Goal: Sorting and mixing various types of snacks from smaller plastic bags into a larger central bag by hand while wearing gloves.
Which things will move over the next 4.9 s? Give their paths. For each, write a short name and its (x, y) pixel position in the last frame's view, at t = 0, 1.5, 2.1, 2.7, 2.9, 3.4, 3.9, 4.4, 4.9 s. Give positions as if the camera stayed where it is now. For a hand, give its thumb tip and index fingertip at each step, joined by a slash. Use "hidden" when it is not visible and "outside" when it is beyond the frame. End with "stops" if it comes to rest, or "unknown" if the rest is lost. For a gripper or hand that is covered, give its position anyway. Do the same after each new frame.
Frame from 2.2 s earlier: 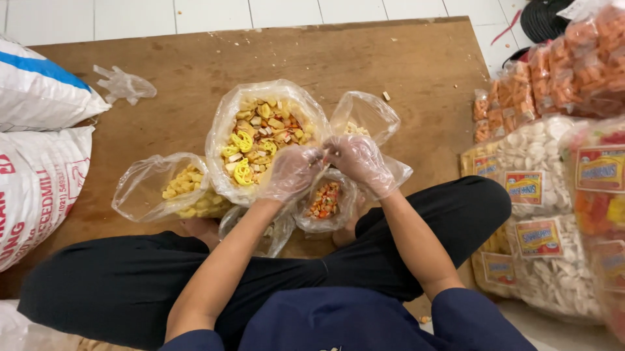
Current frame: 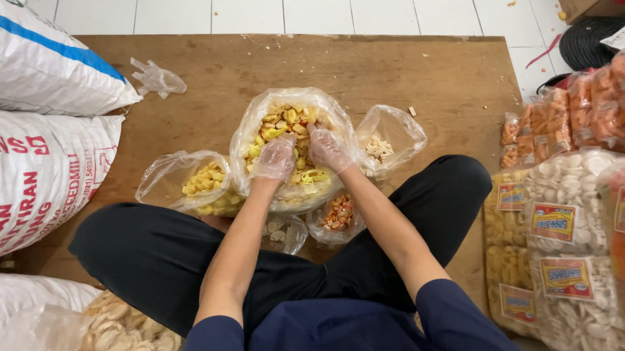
left hand: (284, 151)/(289, 147) (297, 149)/(289, 142) (292, 131)/(282, 131) (280, 159)/(289, 157) (282, 154)/(290, 151) (290, 147)/(294, 150) (298, 158)/(297, 146) (300, 154)/(303, 140) (294, 150)/(298, 139)
right hand: (304, 144)/(306, 138) (299, 120)/(300, 129) (292, 115)/(292, 119) (307, 117)/(286, 133) (307, 120)/(287, 136) (297, 127)/(288, 137) (309, 159)/(292, 140) (302, 152)/(292, 136) (301, 147)/(295, 136)

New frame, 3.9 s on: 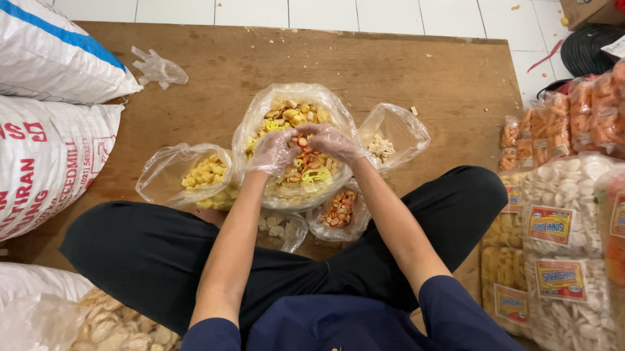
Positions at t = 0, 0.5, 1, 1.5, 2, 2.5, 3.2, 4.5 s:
handful of orange and white crackers: (303, 142) (302, 137) (297, 137) (302, 138) (307, 134) (346, 161) hidden hidden
left hand: (300, 152)/(299, 139) (302, 148)/(305, 134) (295, 144)/(300, 133) (300, 148)/(302, 137) (307, 143)/(306, 137) (347, 173)/(338, 172) (355, 206)/(351, 206) (287, 144)/(291, 140)
right hand: (311, 153)/(294, 133) (304, 146)/(295, 130) (304, 141)/(297, 130) (301, 151)/(294, 134) (302, 144)/(302, 136) (343, 174)/(345, 168) (359, 201)/(359, 194) (317, 162)/(312, 153)

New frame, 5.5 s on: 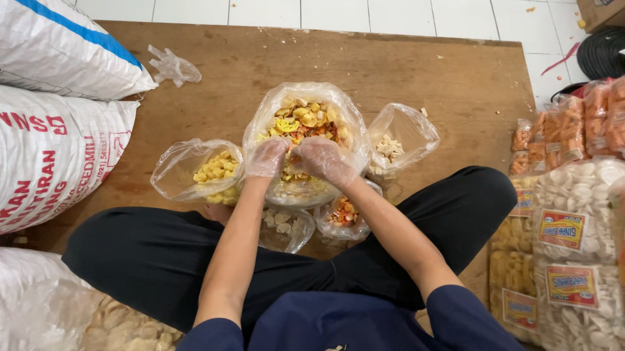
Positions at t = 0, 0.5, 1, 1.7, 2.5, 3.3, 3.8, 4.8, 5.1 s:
handful of orange and white crackers: hidden hidden (301, 146) (306, 149) (316, 145) hidden hidden hidden hidden
left hand: (285, 153)/(286, 156) (285, 148)/(287, 151) (297, 152)/(300, 157) (297, 167)/(297, 165) (314, 155)/(306, 157) (365, 191)/(359, 196) (366, 196)/(361, 203) (368, 190)/(357, 187) (330, 169)/(325, 171)
right hand: (295, 168)/(296, 158) (299, 166)/(299, 159) (301, 156)/(305, 154) (309, 156)/(308, 159) (320, 150)/(321, 149) (373, 190)/(378, 188) (370, 185)/(379, 185) (362, 178)/(366, 172) (338, 167)/(341, 159)

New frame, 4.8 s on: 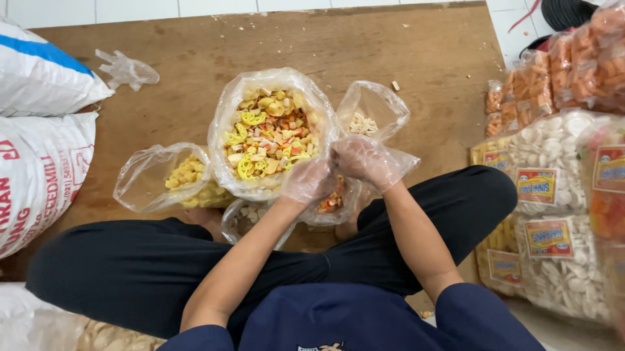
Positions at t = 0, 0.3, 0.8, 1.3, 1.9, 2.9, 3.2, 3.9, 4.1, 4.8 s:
left hand: (341, 174)/(331, 173) (300, 158)/(297, 161) (263, 154)/(262, 153) (269, 156)/(268, 156) (274, 155)/(273, 156) (275, 154)/(276, 155) (276, 149)/(278, 150) (270, 148)/(271, 149) (273, 142)/(270, 146) (285, 142)/(285, 143)
right hand: (334, 163)/(337, 156) (309, 154)/(311, 146) (292, 146)/(299, 142) (294, 150)/(295, 146) (290, 147)/(290, 144) (298, 152)/(280, 146) (293, 147)/(283, 143) (287, 141)/(283, 136) stops

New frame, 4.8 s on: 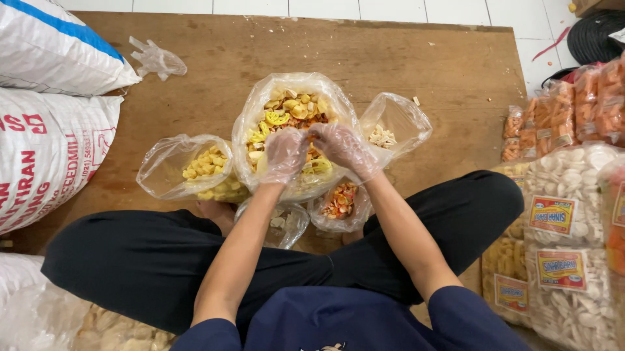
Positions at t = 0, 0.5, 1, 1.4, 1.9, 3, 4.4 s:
handful of orange and white crackers: (311, 138) (356, 161) hidden hidden hidden hidden hidden
left hand: (307, 146)/(306, 147) (353, 170)/(345, 175) (358, 189)/(354, 191) (356, 193)/(352, 195) (361, 190)/(356, 189) (303, 160)/(302, 161) (294, 159)/(297, 154)
right hand: (311, 142)/(306, 138) (353, 173)/(356, 168) (363, 187)/(367, 181) (367, 193)/(371, 188) (367, 187)/(373, 184) (319, 146)/(318, 143) (304, 159)/(310, 157)

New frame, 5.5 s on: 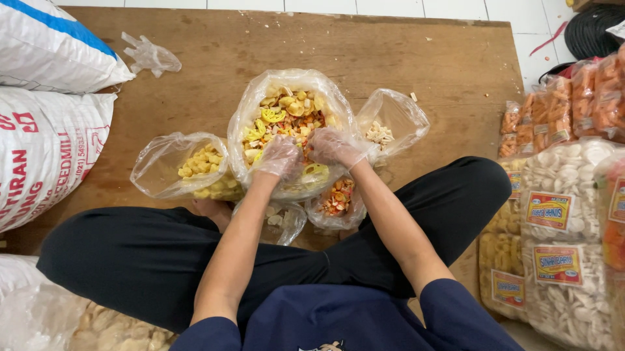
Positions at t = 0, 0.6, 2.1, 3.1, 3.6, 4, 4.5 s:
handful of orange and white crackers: (307, 148) (302, 147) (337, 152) hidden hidden hidden hidden
left hand: (291, 159)/(292, 151) (292, 159)/(293, 156) (326, 156)/(322, 159) (362, 188)/(354, 189) (358, 184)/(356, 178) (321, 147)/(322, 151) (290, 145)/(292, 148)
right hand: (308, 158)/(311, 157) (304, 155)/(308, 151) (331, 164)/(335, 165) (365, 192)/(366, 180) (367, 187)/(370, 183) (346, 161)/(349, 161) (329, 153)/(330, 147)

